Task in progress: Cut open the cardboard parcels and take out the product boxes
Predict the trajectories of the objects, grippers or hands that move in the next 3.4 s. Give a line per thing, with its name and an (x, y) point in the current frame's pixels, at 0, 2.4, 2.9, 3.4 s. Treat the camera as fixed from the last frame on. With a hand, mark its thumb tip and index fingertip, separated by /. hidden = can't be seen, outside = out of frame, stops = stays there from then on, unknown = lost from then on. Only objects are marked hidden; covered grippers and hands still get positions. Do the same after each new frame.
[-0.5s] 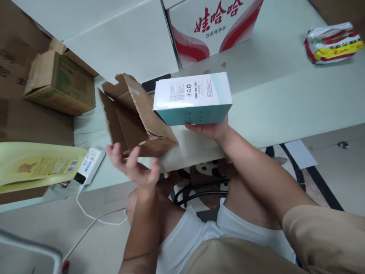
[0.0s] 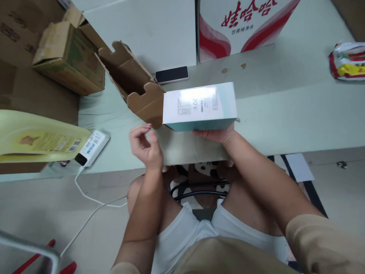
teal and white product box: (200, 107) (260, 137) (286, 78) (304, 39)
left hand: (150, 131)/(146, 126) (203, 188)/(202, 165) (191, 145)/(189, 133) (186, 147)/(185, 135)
right hand: (218, 100)/(197, 103) (263, 162)/(257, 152) unknown

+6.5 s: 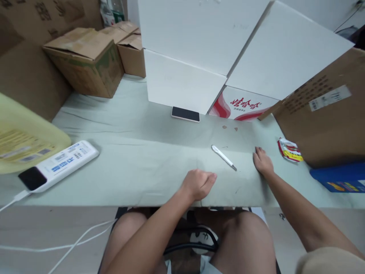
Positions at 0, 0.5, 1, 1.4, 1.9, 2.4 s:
cardboard parcel with green print: (86, 62) (86, 62) (85, 66) (74, 66) (70, 66) (86, 71)
left hand: (215, 174)/(210, 187) (205, 173)/(203, 185) (133, 156)/(134, 174) (124, 155)/(137, 174) (111, 150)/(122, 162) (114, 144)/(127, 159)
right hand: (253, 153)/(254, 147) (223, 130)/(226, 134) (79, 62)/(81, 54) (92, 62)/(98, 68) (82, 71)/(71, 60) (99, 61)/(99, 65)

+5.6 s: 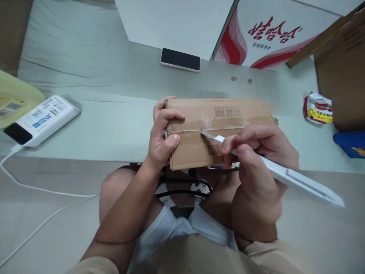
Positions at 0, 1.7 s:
left hand: (182, 141)/(182, 122) (156, 126)/(159, 113)

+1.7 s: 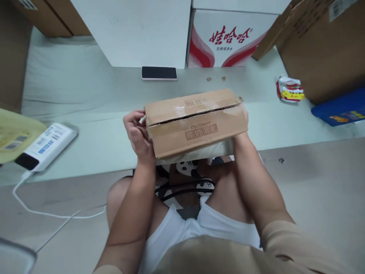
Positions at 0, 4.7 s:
cardboard parcel with green print: (196, 123) (98, 70)
left hand: (137, 128)/(142, 119) (59, 113)/(108, 105)

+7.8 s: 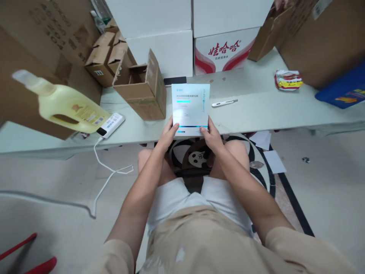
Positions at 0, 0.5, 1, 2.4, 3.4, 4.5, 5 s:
pale blue product box: (190, 110) (194, 114) (215, 121) hidden hidden hidden hidden
left hand: (179, 122)/(181, 114) (172, 157)/(174, 130) (187, 150)/(191, 136) (177, 128)/(176, 123) (180, 122)/(183, 127) (186, 126)/(186, 134) (185, 126)/(184, 133)
right hand: (199, 125)/(202, 113) (211, 156)/(211, 120) (224, 149)/(229, 130) (248, 94)/(255, 89) (121, 102)/(122, 85) unknown

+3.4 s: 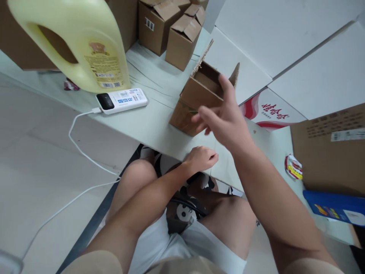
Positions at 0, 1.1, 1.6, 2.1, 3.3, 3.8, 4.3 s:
white utility knife: (259, 161) (259, 161) (259, 161) (259, 161) (186, 58) (190, 59) (266, 173)
small plain taped cardboard parcel: (182, 42) (182, 42) (182, 42) (182, 42) (182, 42) (182, 56) (221, 138)
left hand: (216, 156)/(213, 161) (213, 160)/(206, 166) (211, 158)/(204, 164) (213, 159)/(206, 165) (200, 142)/(198, 150) (202, 141)/(202, 148) (209, 131)/(207, 116)

